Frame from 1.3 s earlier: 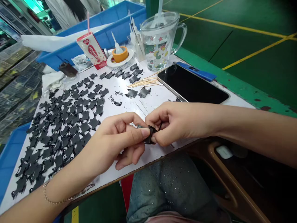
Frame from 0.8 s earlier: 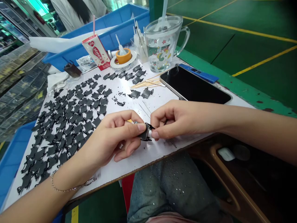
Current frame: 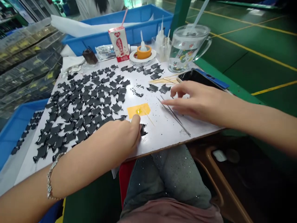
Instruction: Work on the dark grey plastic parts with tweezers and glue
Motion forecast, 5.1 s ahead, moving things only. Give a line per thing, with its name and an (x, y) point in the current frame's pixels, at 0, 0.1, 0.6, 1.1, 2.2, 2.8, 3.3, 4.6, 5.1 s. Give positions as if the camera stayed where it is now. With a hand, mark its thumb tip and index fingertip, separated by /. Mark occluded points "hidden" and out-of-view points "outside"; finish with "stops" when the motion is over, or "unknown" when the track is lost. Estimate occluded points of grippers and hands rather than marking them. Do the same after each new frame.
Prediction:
dark grey plastic part: (142, 130) (141, 131) (140, 124) (142, 124) (142, 126) (143, 129) (144, 132) (128, 118) (148, 132)
long metal tweezers: (175, 117) (175, 117) (175, 117) (188, 110) hidden (185, 114) (185, 116) hidden (183, 102)
left hand: (134, 131)/(131, 133) (131, 130)/(130, 132) (144, 141)/(150, 132) (139, 142)/(149, 135) (137, 142)/(147, 137) (142, 142)/(148, 137) (143, 146)/(149, 139) (124, 125)/(130, 122) (140, 124)/(154, 126)
right hand: (176, 106)/(162, 104) (176, 109)/(162, 114) (181, 99)/(171, 104) (198, 124)/(188, 123) unknown

